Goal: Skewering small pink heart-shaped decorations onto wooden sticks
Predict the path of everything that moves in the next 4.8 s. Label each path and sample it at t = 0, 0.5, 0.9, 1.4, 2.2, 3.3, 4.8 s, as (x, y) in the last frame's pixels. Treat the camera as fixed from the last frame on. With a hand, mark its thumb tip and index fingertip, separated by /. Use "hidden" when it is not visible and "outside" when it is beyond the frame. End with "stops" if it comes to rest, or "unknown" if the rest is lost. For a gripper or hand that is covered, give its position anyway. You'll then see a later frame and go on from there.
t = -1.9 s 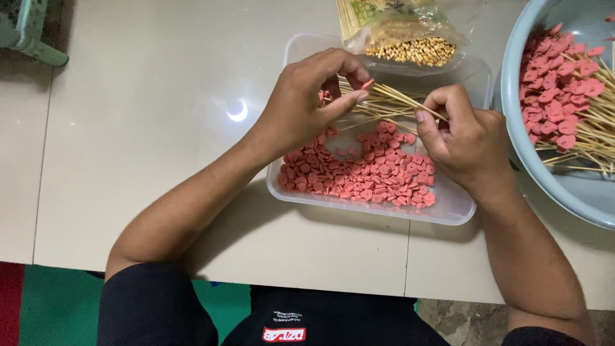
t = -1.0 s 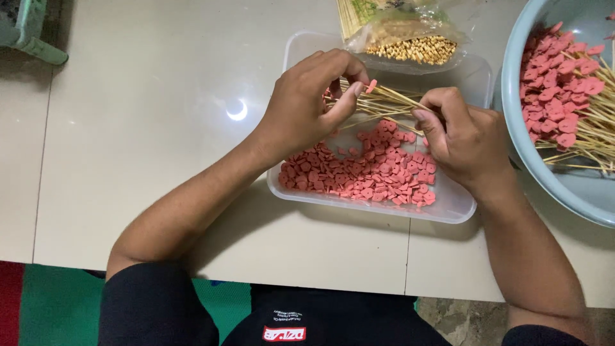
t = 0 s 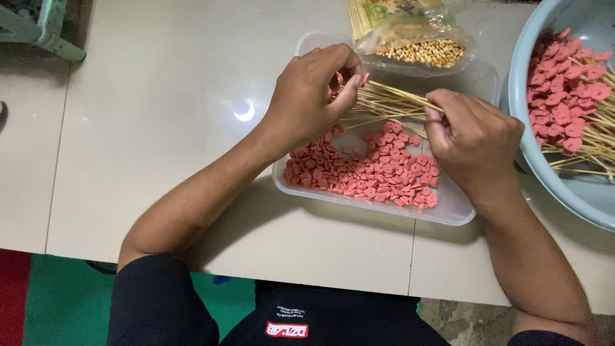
pink heart-shaped decoration: hidden hidden hidden hidden hidden (378, 72) (385, 83)
left hand: (355, 79)/(356, 83) (322, 62)/(321, 67) (334, 76)/(321, 71) (333, 131)/(336, 136) (331, 148)/(342, 156) (377, 78)/(384, 64) (382, 82)/(377, 84)
right hand: (443, 109)/(430, 106) (408, 108)/(404, 91) (404, 100)/(403, 80) (415, 111)/(409, 105) (422, 111)/(425, 110) (431, 107)/(435, 100) (430, 107)/(429, 101)

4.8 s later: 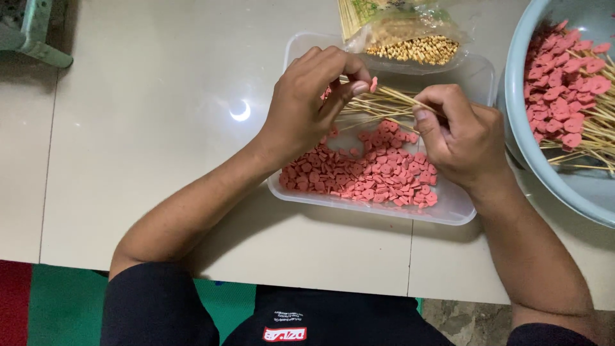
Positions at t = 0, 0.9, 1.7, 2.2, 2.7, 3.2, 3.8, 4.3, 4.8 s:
pink heart-shaped decoration: (374, 85) (358, 83) (332, 75) hidden hidden hidden hidden hidden hidden
wooden skewer: (423, 106) (408, 103) hidden hidden hidden hidden hidden hidden hidden
wooden skewer: hidden (451, 127) (439, 142) (436, 120) (433, 122) stops
left hand: (369, 84)/(365, 86) (347, 76)/(346, 85) (320, 99)/(330, 73) (335, 145)/(353, 140) (350, 151)/(358, 148) (351, 150)/(354, 145) (341, 144)/(348, 154) (356, 162)/(363, 153) (368, 151)/(364, 150)
right hand: (422, 107)/(421, 100) (428, 102)/(417, 109) (399, 147)/(387, 106) (416, 108)/(406, 110) (412, 114)/(399, 114) (406, 119)/(395, 116) (406, 117)/(396, 116) (407, 118)/(396, 114) (411, 114)/(399, 117)

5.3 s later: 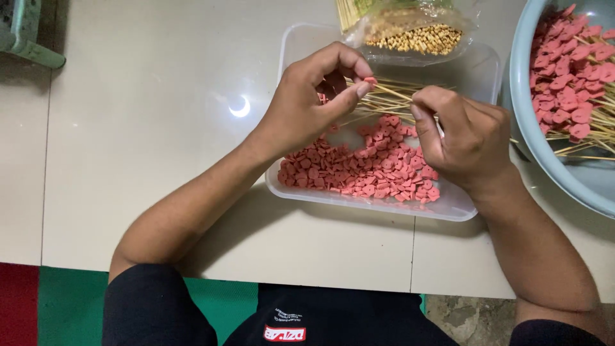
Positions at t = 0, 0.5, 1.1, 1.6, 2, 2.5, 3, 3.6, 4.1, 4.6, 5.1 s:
wooden skewer: (437, 111) (439, 110) (441, 110) (441, 112) (432, 99) hidden hidden hidden hidden hidden hidden
left hand: (370, 86)/(368, 82) (371, 89)/(365, 82) (359, 86)/(367, 85) (365, 92)/(365, 93) (351, 70)/(352, 71) (333, 90)/(334, 83) (317, 89)/(316, 82) (371, 87)/(373, 85) (374, 62)/(380, 40) (372, 67)/(379, 44) (383, 72)/(400, 47)
right hand: (422, 103)/(420, 100) (424, 102)/(418, 98) (423, 103)/(417, 97) (417, 103)/(412, 100) (429, 93)/(423, 95) (414, 95)/(417, 89) (398, 110)/(397, 104) (401, 99)/(396, 91) (404, 64)/(400, 41) (400, 52)/(398, 53) (388, 74)/(390, 76)

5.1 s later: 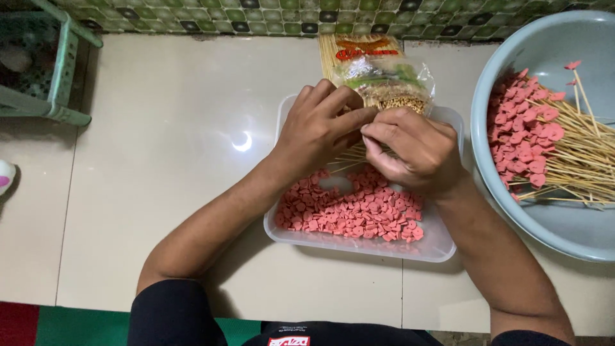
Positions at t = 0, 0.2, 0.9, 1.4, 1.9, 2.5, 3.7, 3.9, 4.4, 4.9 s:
bundle of wooden skewers: hidden (368, 129) (374, 138) (376, 144) (367, 145) (370, 157) (369, 153) (369, 149) (372, 157) (388, 163)
left hand: (363, 127)/(374, 109) (367, 120)/(374, 114) (378, 139)/(383, 134) (366, 131)/(379, 111) (370, 133)/(381, 126) (372, 151)/(381, 144) (371, 143)/(372, 139) (373, 140)/(374, 136) (374, 148)/(378, 139) (376, 149)/(388, 140)
right hand: (364, 133)/(366, 134) (371, 141)/(374, 135) (372, 118)/(367, 119) (377, 130)/(364, 137) (376, 148)/(366, 148) (364, 129)/(367, 126) (371, 122)/(375, 124) (374, 127)/(374, 132) (362, 126)/(366, 117) (372, 138)/(370, 133)

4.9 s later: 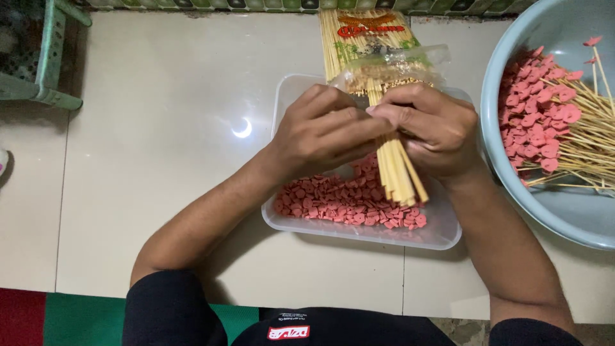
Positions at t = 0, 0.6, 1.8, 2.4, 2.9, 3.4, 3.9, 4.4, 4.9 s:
bundle of wooden skewers: (392, 149) (469, 165) (399, 149) (383, 155) (387, 157) (397, 160) (390, 154) stops
left hand: (380, 134)/(392, 125) (368, 116)/(386, 81) (328, 146)/(324, 155) (340, 161)/(326, 160) (343, 121)/(336, 123) (365, 129)/(368, 127) (323, 89)/(344, 95) (322, 171)/(336, 167) (340, 188)/(344, 174)
right hand: (376, 122)/(373, 117) (401, 129)/(406, 118) (447, 148)/(386, 129) (377, 170)/(375, 142) (374, 168)/(379, 157) (385, 169)/(381, 148) (388, 166)/(380, 148) (393, 161)/(382, 148) (396, 161)/(384, 149)

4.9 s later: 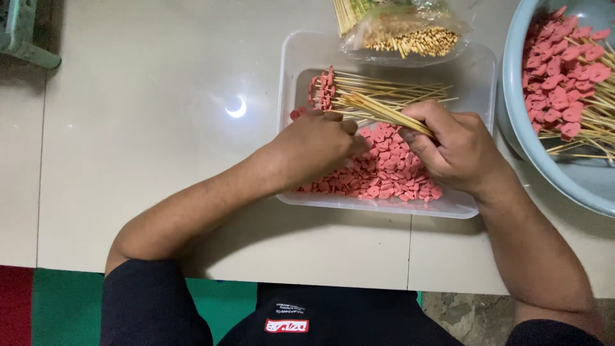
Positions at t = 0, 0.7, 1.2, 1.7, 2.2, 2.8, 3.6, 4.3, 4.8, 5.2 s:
bundle of wooden skewers: (408, 122) (410, 120) (414, 117) (421, 110) (426, 97) (418, 104) (417, 106) (409, 109) (393, 106) (396, 95)
pink heart-shaped decoration: hidden hidden hidden hidden (355, 80) (335, 60) (351, 74) hidden hidden hidden
left hand: (349, 162)/(353, 149) (354, 163)/(366, 143) (366, 131)/(368, 130) (370, 134)/(377, 130) (350, 82)/(357, 72) (325, 63)/(328, 63) (345, 85)/(340, 82) (353, 86)/(347, 99) (353, 98)/(330, 106) (337, 103)/(329, 99)
right hand: (410, 132)/(398, 120) (407, 131)/(399, 121) (404, 125)/(395, 114) (411, 118)/(405, 108) (421, 108)/(419, 99) (422, 111)/(420, 98) (428, 118)/(419, 101) (424, 117)/(413, 103) (408, 123)/(399, 85) (413, 111)/(420, 119)

